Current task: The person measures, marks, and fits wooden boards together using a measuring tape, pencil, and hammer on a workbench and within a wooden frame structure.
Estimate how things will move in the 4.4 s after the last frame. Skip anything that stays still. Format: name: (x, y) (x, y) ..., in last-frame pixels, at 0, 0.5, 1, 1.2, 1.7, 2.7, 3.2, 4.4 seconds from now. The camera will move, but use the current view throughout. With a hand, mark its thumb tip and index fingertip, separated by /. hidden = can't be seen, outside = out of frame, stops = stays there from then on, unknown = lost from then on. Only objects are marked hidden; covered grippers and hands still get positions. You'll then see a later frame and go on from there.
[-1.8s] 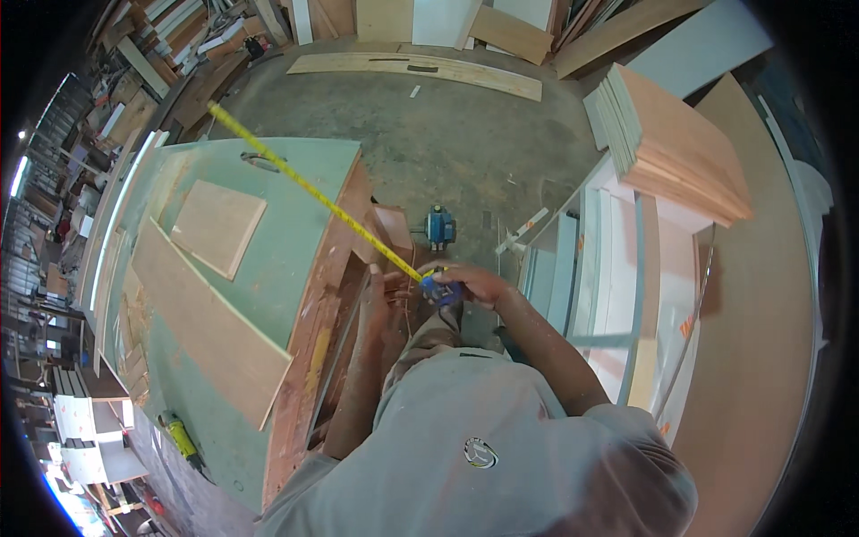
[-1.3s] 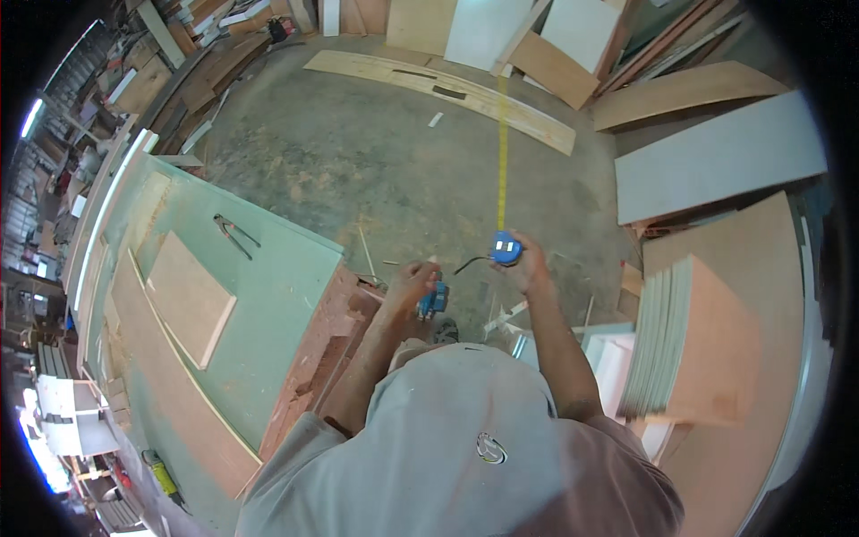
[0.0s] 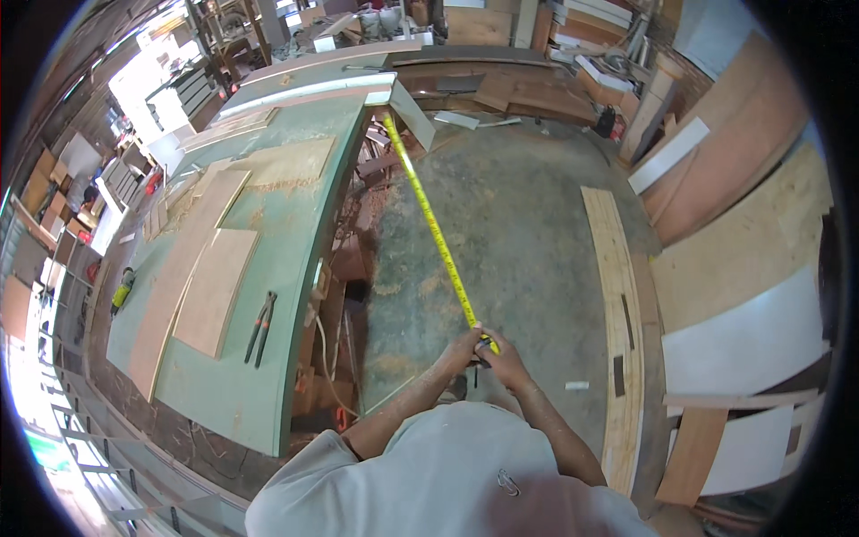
blue tape measure with yellow blade: (485, 348) (429, 244) (356, 192) (328, 195) (294, 201) (300, 178) stops
long white T-shaped wooden saw fence: (302, 91) (302, 91) (302, 91) (302, 91) (302, 91) (312, 109) (319, 86) (299, 83)
small pencil: (461, 345) (468, 218) (468, 152) (468, 134) hidden hidden hidden hidden
left hand: (478, 325)/(488, 341) (410, 228)/(426, 236) (352, 188)/(351, 205) (326, 189)/(321, 211) (289, 198)/(287, 223) (371, 116)/(377, 125) (391, 84)/(370, 82) (364, 64)/(358, 71)
right hand: (478, 348)/(478, 330) (467, 221)/(460, 218) (486, 151)/(482, 155) (465, 128)/(461, 132) (419, 92)/(418, 98) (388, 86)/(390, 94) (383, 59)/(378, 60) (352, 68)/(351, 71)

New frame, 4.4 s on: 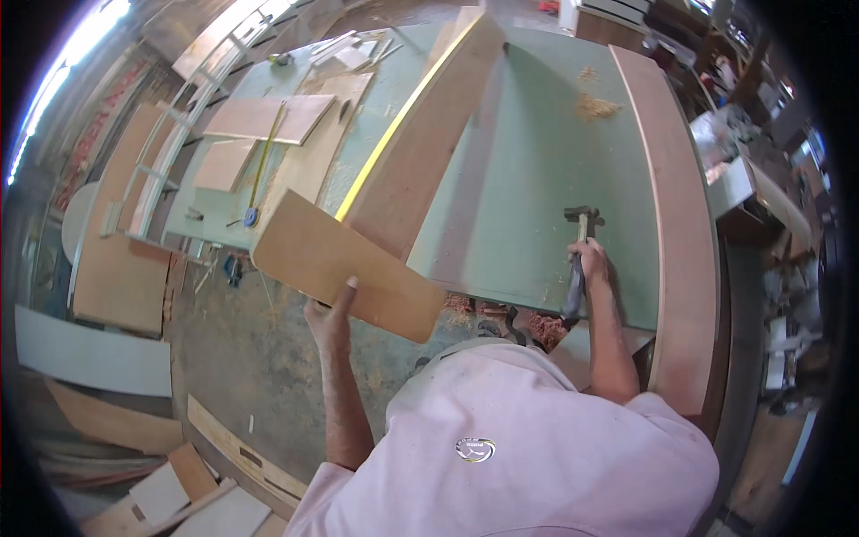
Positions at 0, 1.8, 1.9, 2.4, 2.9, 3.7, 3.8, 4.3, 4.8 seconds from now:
long white T-shaped wooden saw fence: (409, 141) (383, 205) (382, 206) (383, 202) (392, 140) (467, 216) (465, 225) (495, 199) (510, 180)
hammer with black grip: (580, 258) (495, 94) (482, 93) (466, 105) (576, 201) (588, 221) stops
left hand: (352, 284)/(339, 272) (269, 423)/(272, 403) (270, 429)/(270, 410) (280, 420)/(282, 401) (283, 351)/(261, 336) (433, 369)/(447, 340) (411, 368)/(421, 341) (310, 340)/(305, 333) (280, 242)/(269, 237)
right hand: (572, 246)/(572, 245) (486, 97)/(489, 87) (476, 93)/(478, 85) (468, 103)/(470, 99) (577, 182)/(570, 186) (502, 352)/(492, 336) (506, 358)/(499, 347) (547, 335)/(540, 322) (553, 349)/(548, 336)

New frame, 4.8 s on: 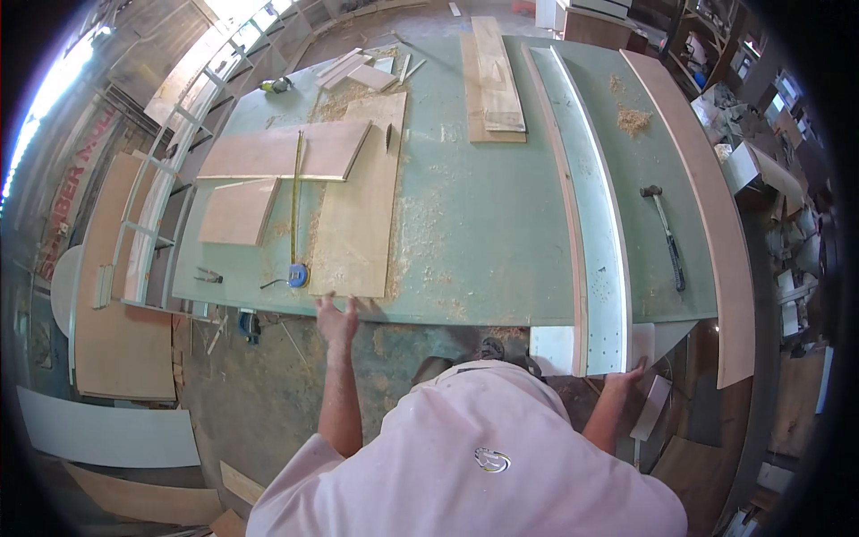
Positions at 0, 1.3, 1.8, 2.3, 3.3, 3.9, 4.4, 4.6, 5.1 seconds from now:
blue tape measure with yellow blade: (297, 275) (304, 242) (318, 239) (320, 229) (320, 235) (330, 224) (324, 233) stops
long white T-shaped wooden saw fence: (591, 201) (591, 176) stops
narrow pale wooden plank: (498, 77) (488, 64) (495, 66) (621, 102) (639, 135) stops
wide rectangular plywood board: (476, 94) (476, 94) (476, 94) (476, 94) (499, 128) (506, 180) (514, 186) (514, 186) (524, 176)
dark steel ruler: hidden hidden hidden (509, 80) (509, 80) (543, 173) (612, 162) (628, 186) (628, 186)
left hand: (351, 298)/(332, 293) (293, 229)/(304, 228) (313, 220)/(320, 224) (318, 210)/(323, 212) (321, 217)/(323, 219) (334, 208)/(336, 208) (327, 217)/(329, 218) (332, 215)/(333, 215) (335, 221)/(337, 221)
right hand: (647, 353)/(635, 343) (491, 133)/(523, 114) (503, 117)/(532, 106) (625, 173)/(651, 162) (513, 190)/(533, 174) (536, 252)/(558, 243) (616, 234)/(623, 233) (575, 219)/(593, 209) (503, 222)/(529, 204)

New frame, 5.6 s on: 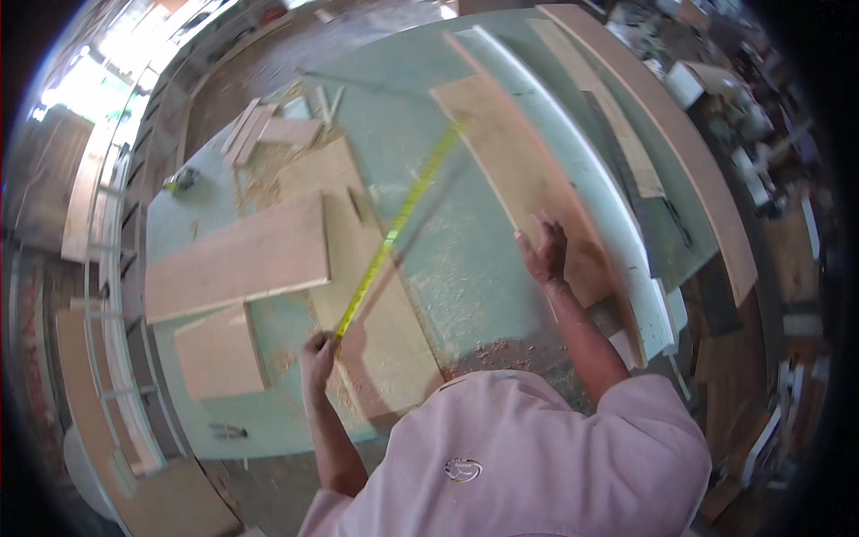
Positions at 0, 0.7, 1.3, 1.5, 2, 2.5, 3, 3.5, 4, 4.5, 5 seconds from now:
blue tape measure with yellow blade: (327, 344) (312, 253) (313, 245) (314, 246) (313, 249) (311, 252) (312, 251) (312, 247) (303, 252) (300, 254) (297, 258)
long white T-shaped wooden saw fence: (584, 175) (584, 175) (584, 175) (584, 175) (574, 159) (575, 166) (574, 156) (577, 153) (573, 158) stops
small pencil: hidden hidden (523, 190) (578, 188) (602, 217) (623, 245) (641, 271) (641, 271) (636, 278) stops
left hand: (336, 340)/(338, 340) (321, 251)/(314, 253) (317, 242)/(316, 242) (319, 243)/(316, 244) (316, 246)/(313, 248) (314, 248)/(310, 250) (317, 246)/(311, 251) (316, 244)/(312, 248) (309, 247)/(304, 249) (305, 249)/(300, 251) (303, 251)/(298, 254)
right hand: (519, 235)/(538, 215) (480, 181)/(477, 184) (524, 180)/(522, 185) (575, 191)/(575, 193) (630, 223)/(652, 218) (637, 233)/(652, 228) (639, 238)/(653, 231) (636, 232)/(645, 239) (630, 237)/(639, 242) (631, 239)/(640, 241) (628, 238)/(637, 249)

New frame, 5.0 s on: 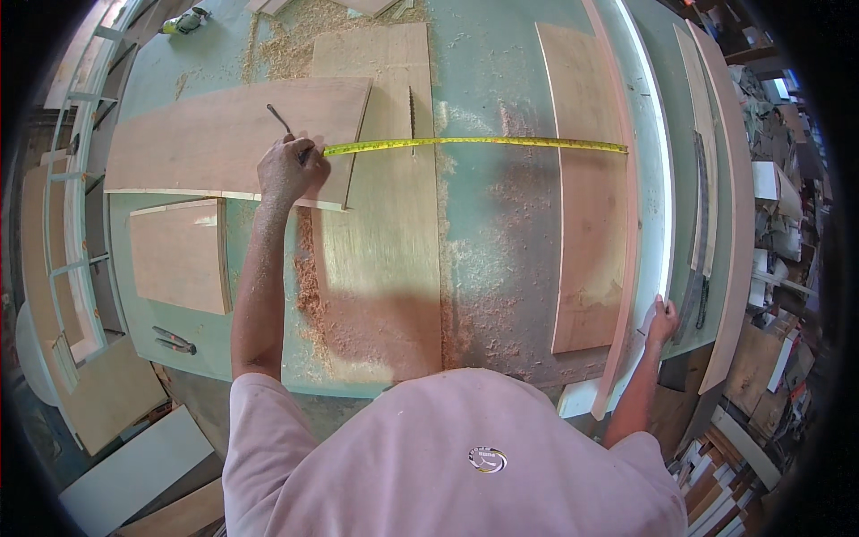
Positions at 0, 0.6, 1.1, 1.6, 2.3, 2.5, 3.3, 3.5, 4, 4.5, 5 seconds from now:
blue tape measure with yellow blade: (307, 156) (306, 154) (303, 154) (302, 155) (302, 153) (302, 155) (295, 304) (308, 311) (319, 344) stops
long white T-shaped wooden saw fence: (650, 181) (648, 181) (648, 182) (648, 183) (648, 183) (647, 184) (636, 247) (641, 267) stops
hammer with black grip: (703, 297) (703, 297) (703, 297) (703, 297) (703, 297) (703, 297) (703, 297) (703, 297) (703, 297) (695, 291) (729, 327)
small pencil: (642, 333) (641, 333) (640, 332) (640, 333) (640, 333) (640, 334) (672, 343) (679, 345) (695, 350) hidden hidden
left hand: (319, 150)/(310, 150) (319, 150)/(308, 150) (316, 150)/(307, 149) (315, 150)/(307, 147) (313, 149)/(307, 147) (314, 149)/(306, 148) (309, 295)/(297, 293) (326, 305)/(309, 297) (542, 314)/(531, 298) (615, 247)/(604, 242) (613, 242)/(601, 241)
right hand: (660, 294)/(661, 307) (660, 296)/(660, 303) (659, 295)/(658, 303) (658, 296)/(658, 303) (659, 297)/(660, 302) (658, 296)/(661, 301) (644, 390)/(646, 390) (626, 422)/(625, 421) (694, 348)/(702, 343) (692, 295)/(695, 285) (703, 354)/(709, 348)

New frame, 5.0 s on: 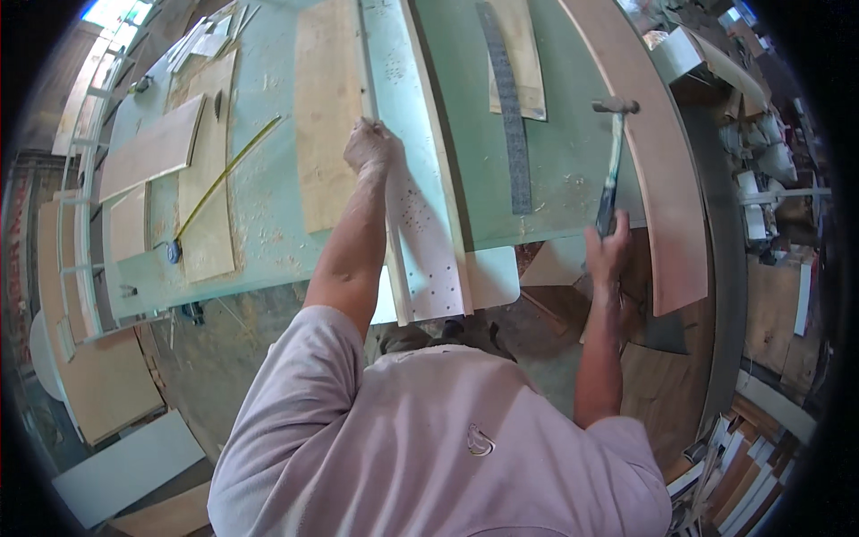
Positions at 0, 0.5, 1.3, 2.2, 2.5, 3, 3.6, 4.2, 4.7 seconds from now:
hammer with black grip: (613, 164) (480, 217) (436, 55) outside (425, 20) (477, 143) stops
small pencil: hidden hidden hidden hidden hidden hidden (534, 302) (319, 182) hidden
left hand: (377, 125)/(368, 130) (379, 127)/(363, 128) (382, 130)/(367, 109) (383, 110)/(378, 91) (383, 112)/(378, 93) (391, 97)/(380, 83) (340, 154)/(320, 137) (221, 218)/(203, 210) (175, 247)/(176, 247)
right hand: (592, 223)/(604, 215) (489, 261)/(495, 251) (450, 82)/(465, 86) (419, 5)/(432, 12) (430, 35)/(444, 47) (499, 150)/(509, 152) (528, 296)/(535, 298) (316, 181)/(322, 178) (219, 192)/(224, 196)

